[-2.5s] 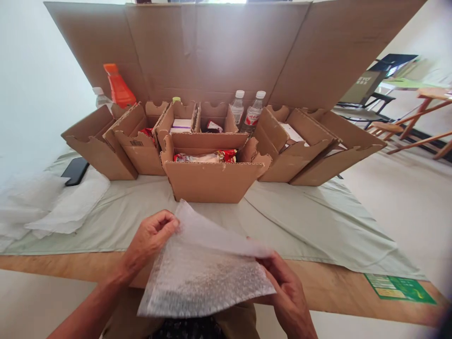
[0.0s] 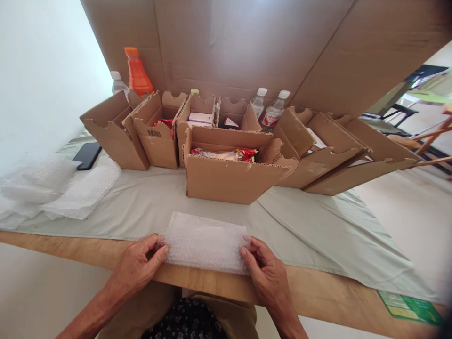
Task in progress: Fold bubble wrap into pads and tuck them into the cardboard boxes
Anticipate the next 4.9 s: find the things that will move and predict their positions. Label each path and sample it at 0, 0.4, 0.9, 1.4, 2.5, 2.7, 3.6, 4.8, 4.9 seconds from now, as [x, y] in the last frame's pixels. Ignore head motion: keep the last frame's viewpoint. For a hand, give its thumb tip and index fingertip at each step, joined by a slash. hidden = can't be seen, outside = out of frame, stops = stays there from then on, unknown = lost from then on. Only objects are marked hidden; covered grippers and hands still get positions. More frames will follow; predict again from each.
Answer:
clear bubble wrap sheet: [207, 243] [208, 241] [207, 242] [198, 266] [203, 258] [202, 254] [201, 248] [197, 235] [195, 234]
left hand: [167, 245]/[163, 256] [169, 230]/[167, 228] [170, 229]/[168, 235] [187, 213]/[193, 208] [182, 301]/[198, 291] [185, 294]/[195, 286] [185, 265]/[193, 255] [186, 242]/[191, 238] [185, 243]/[187, 235]
right hand: [244, 248]/[241, 241] [244, 242]/[244, 234] [238, 234]/[236, 232] [218, 299]/[214, 267] [243, 311]/[240, 271] [223, 287]/[215, 265] [222, 269]/[216, 256] [213, 265]/[200, 253] [209, 257]/[196, 247]

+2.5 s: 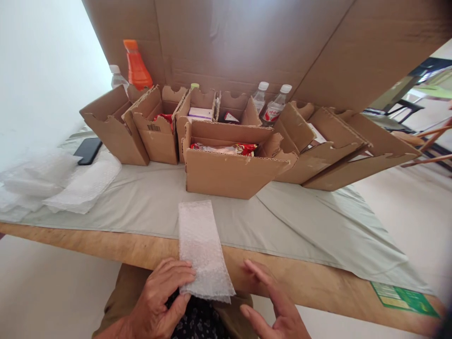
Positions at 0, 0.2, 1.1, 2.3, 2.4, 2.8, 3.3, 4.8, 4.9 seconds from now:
clear bubble wrap sheet: [202, 250] [201, 246] [200, 240] [196, 228] [194, 227] [192, 233] [189, 254] [355, 134] [300, 134]
left hand: [181, 289]/[196, 279] [184, 283]/[194, 275] [184, 256]/[192, 247] [186, 235]/[191, 231] [184, 235]/[186, 228] [181, 245]/[184, 228] [187, 248]/[192, 230] [201, 166]/[215, 159] [201, 170]/[214, 166]
right hand: [240, 299]/[238, 262] [221, 277]/[214, 256] [220, 260]/[215, 248] [212, 256]/[199, 245] [208, 248]/[195, 239] [207, 246]/[199, 235] [206, 256]/[204, 244] [367, 135]/[376, 115] [312, 132]/[314, 120]

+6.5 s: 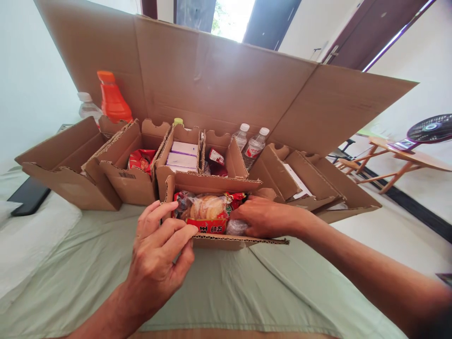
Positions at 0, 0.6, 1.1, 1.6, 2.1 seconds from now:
clear bubble wrap sheet: [237, 227] [242, 221] [271, 228] [279, 247] [277, 241]
open cardboard box with red cracker packet: [214, 215] [214, 215] [224, 206] [231, 230] [242, 256]
left hand: [185, 234]/[198, 233] [171, 239]/[146, 202] [174, 277]/[160, 227] [179, 327]/[157, 264] outside/[218, 316]
right hand: [249, 228]/[239, 230] [290, 243]/[278, 224] [295, 278]/[291, 264] [302, 284]/[298, 263] [295, 254]/[298, 222]

